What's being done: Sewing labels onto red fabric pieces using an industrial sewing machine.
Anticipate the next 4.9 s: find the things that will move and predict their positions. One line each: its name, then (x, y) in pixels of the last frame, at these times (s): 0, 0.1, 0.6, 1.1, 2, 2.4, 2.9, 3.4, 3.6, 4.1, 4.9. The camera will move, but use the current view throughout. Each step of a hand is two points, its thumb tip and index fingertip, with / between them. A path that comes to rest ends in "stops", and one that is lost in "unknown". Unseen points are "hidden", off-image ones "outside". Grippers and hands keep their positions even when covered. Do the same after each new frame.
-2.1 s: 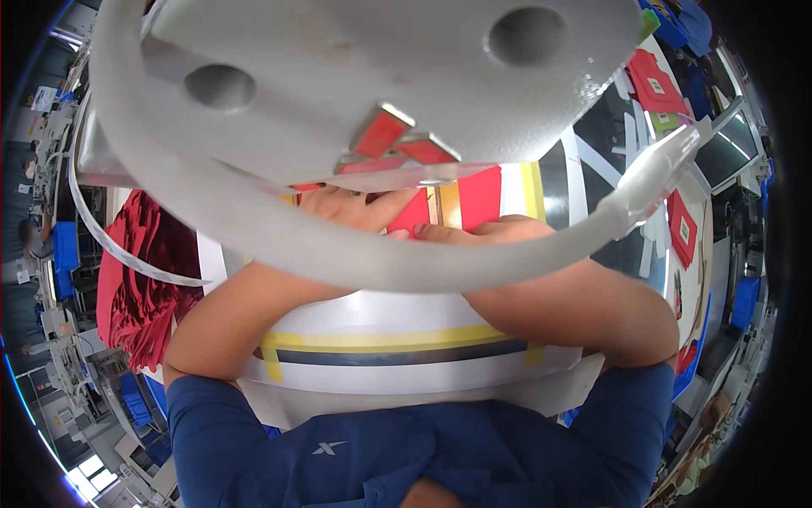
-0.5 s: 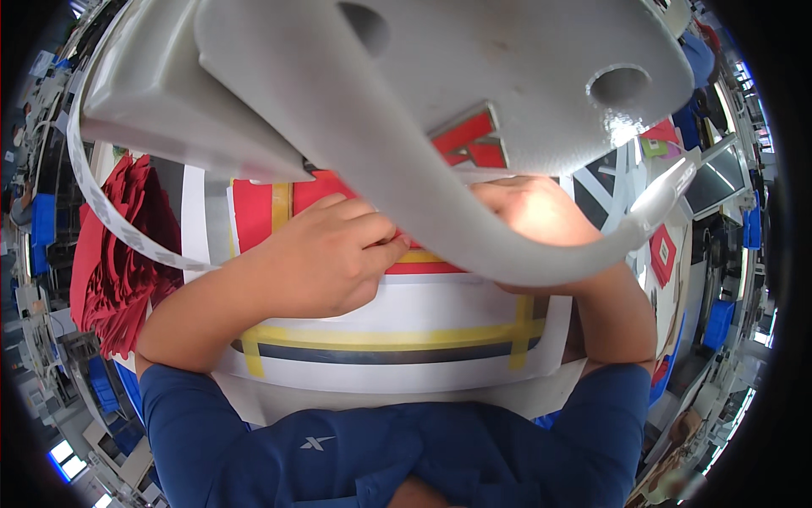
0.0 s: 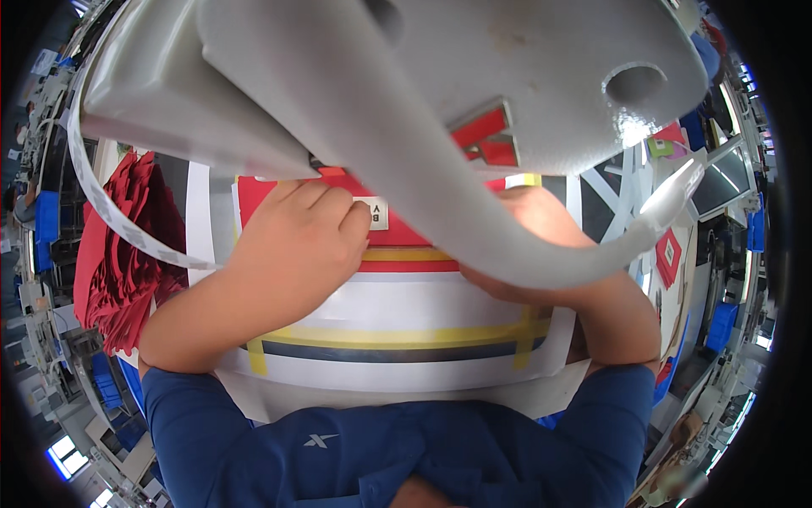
red fabric panel with labeled pocket: (381, 221) (383, 221) (387, 216) (394, 221) (395, 262) (401, 257) (406, 205) (399, 210) (401, 213) (408, 205) (403, 205)
left hand: (348, 242)/(361, 219) (346, 238)/(357, 218) (354, 226)/(373, 203) (377, 216)/(373, 205) (371, 240)/(387, 228) (377, 257)/(394, 236) (392, 253)/(408, 204) (375, 246)/(400, 205) (368, 234)/(394, 197) (377, 221)/(394, 195) (383, 219)/(395, 193)
right hand: (463, 252)/(462, 241) (467, 235)/(475, 226) (448, 229)/(441, 217) (415, 207)/(422, 206) (447, 242)/(453, 238) (454, 248)/(443, 234) (445, 270)/(443, 258) (443, 272)/(436, 258) (445, 268)/(436, 254) (463, 272)/(456, 258) (453, 268)/(446, 258)

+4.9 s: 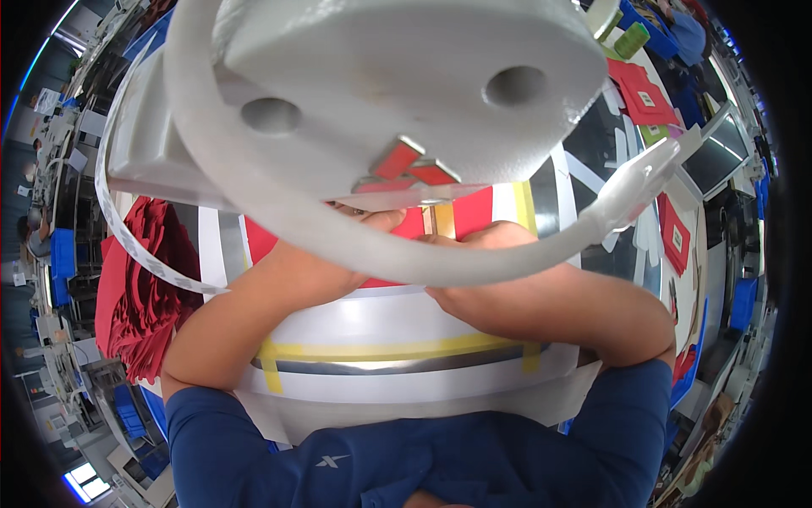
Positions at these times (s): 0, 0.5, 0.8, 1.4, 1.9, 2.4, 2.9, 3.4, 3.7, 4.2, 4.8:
red fabric panel with labeled pocket: (406, 225) (390, 221) (387, 223) (385, 231) (374, 238) (433, 201) (446, 151) (296, 306) (302, 316) (324, 345) (333, 339)
left hand: (388, 240)/(398, 214) (371, 218)/(374, 203) (353, 207)/(352, 191) (358, 219)/(361, 208) (298, 224)/(300, 201) (302, 161)/(303, 132) (312, 155)/(312, 124) (290, 407)/(288, 378) (311, 368)/(280, 318) (344, 410)/(312, 361) (254, 351)/(243, 351)
right hand: (458, 281)/(451, 272) (463, 260)/(452, 241) (473, 264)/(465, 255) (470, 307)/(476, 279) (461, 285)/(443, 260) (495, 334)/(495, 318) (475, 363)/(489, 335) (482, 346)/(488, 324) (476, 332)/(484, 311) (483, 324)/(482, 298) (485, 312)/(484, 289)

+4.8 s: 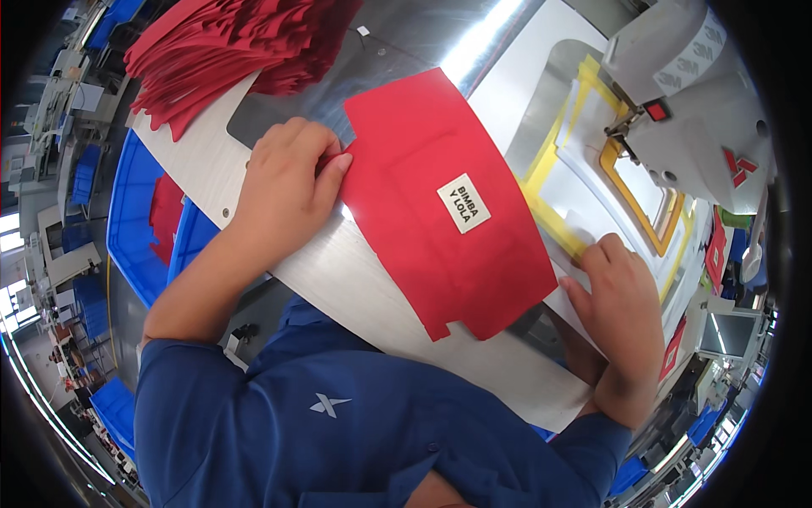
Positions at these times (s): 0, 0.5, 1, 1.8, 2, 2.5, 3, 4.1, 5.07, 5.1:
red fabric panel with labeled pocket: (444, 210) (442, 206) (321, 154) (148, 197) (156, 214) hidden hidden hidden hidden hidden
left hand: (340, 161)/(328, 153) (358, 179)/(345, 131) (245, 124)/(206, 64) (108, 196)/(97, 193) (123, 222)/(122, 218) (226, 56)/(223, 40) (553, 318)/(600, 272) (551, 296)/(599, 242) stops
right hand: (572, 286)/(587, 267) (570, 285)/(586, 267) (577, 286)/(592, 271) (580, 282)/(597, 266) (573, 279)/(590, 262) (612, 274)/(622, 265) (625, 247)/(633, 251) (612, 272)/(626, 251) (650, 261)/(654, 255) (650, 261)/(654, 255)

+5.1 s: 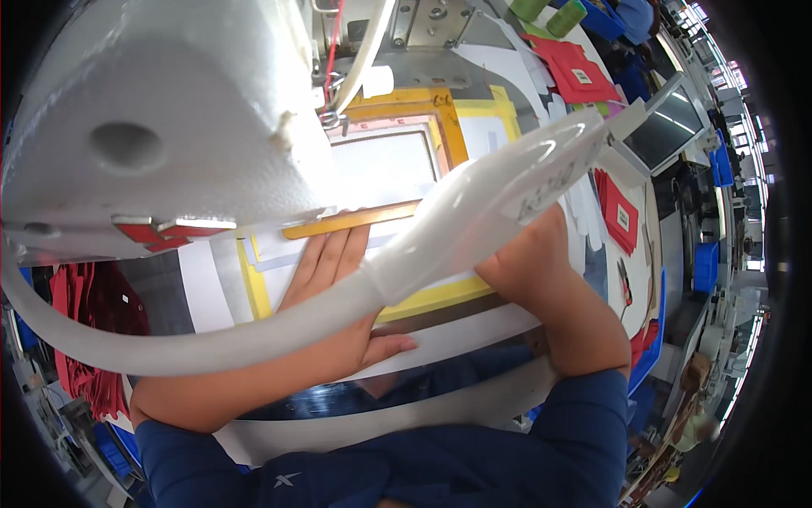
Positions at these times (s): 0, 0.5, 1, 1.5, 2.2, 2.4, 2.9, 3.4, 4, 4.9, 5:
plain red fabric panel: hidden hidden hidden hidden hidden hidden (54, 337) (64, 324) (169, 257) (216, 226) (245, 224)
left hand: (404, 345)/(406, 255) (399, 351)/(397, 268) (402, 354)/(406, 265) (409, 337)/(414, 247) (421, 335)/(415, 244) (381, 359)/(373, 277) (84, 337)/(70, 325) (55, 336)/(48, 322) (261, 342)/(231, 287) (255, 335)/(214, 274) (261, 330)/(221, 266)
right hand: (473, 213)/(470, 205) (423, 306)/(432, 292) (424, 289)/(440, 273) (446, 243)/(442, 218) (434, 226)/(430, 203) (419, 227)/(402, 202) (401, 222)/(385, 199) (424, 238)/(415, 203) (335, 354)/(313, 330) (350, 301)/(344, 252) (381, 286)/(384, 237)

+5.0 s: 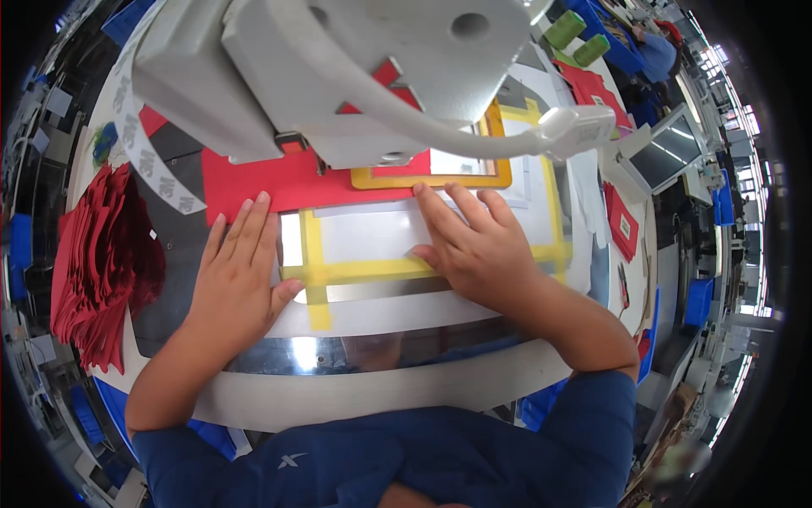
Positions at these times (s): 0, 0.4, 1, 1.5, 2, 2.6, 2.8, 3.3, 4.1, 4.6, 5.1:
plain red fabric panel: (308, 175) (420, 140) (454, 191) (479, 193) (480, 194) (424, 171) stops
small red pocket piece with white label: (623, 225) (623, 225) (623, 225) (623, 225) (623, 225) (623, 225) (623, 225) (623, 225) (617, 221) (626, 215) (430, 158)
left hand: (297, 283)/(269, 215) (330, 281)/(320, 203) (332, 287)/(330, 213) (350, 311)/(338, 234) (347, 316)/(334, 236) (368, 306)/(362, 231) (375, 313)/(374, 234) (368, 313)/(355, 240) (333, 243)/(321, 163) (336, 260)/(313, 197) (380, 263)/(378, 203)
right hand: (421, 251)/(430, 207) (498, 243)/(507, 205) (508, 238)/(520, 204) (499, 259)/(513, 239) (511, 249)/(535, 240) (508, 267)/(528, 248) (510, 260)/(528, 243) (507, 261)/(522, 242) (623, 221)/(624, 207) (636, 219)/(636, 210) (443, 146)/(436, 134)

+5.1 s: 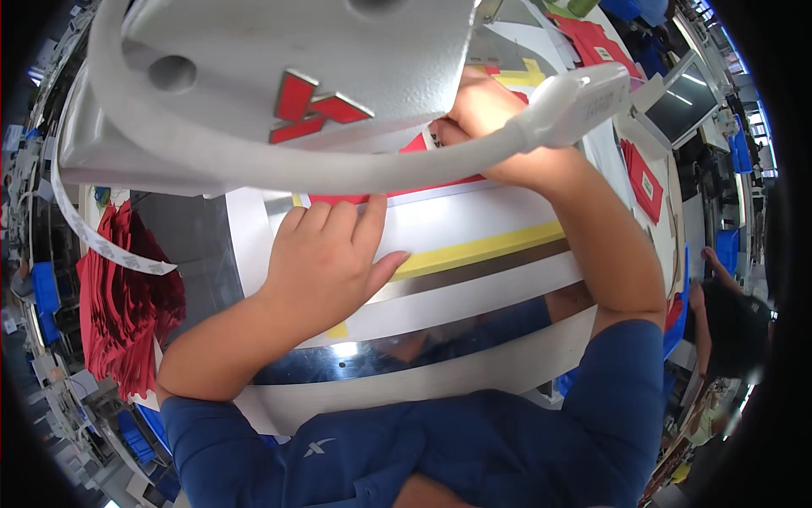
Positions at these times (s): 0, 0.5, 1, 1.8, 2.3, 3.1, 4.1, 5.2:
small red pocket piece with white label: (429, 140) (416, 135) (413, 137) (407, 140) (398, 147) (417, 144) (418, 144) (412, 139)
left hand: (393, 259)/(379, 198) (381, 244)/(367, 184) (371, 244)/(359, 180) (372, 248)/(350, 174) (382, 251)/(358, 175) (380, 256)/(360, 172) (461, 268)/(439, 184) (432, 268)/(444, 186)
right hand: (442, 124)/(433, 112) (421, 120)/(402, 115) (409, 129)/(398, 117) (381, 122)/(360, 111) (380, 123)/(371, 119) (387, 119)/(357, 115) (404, 123)/(383, 102) (399, 126)/(361, 119)

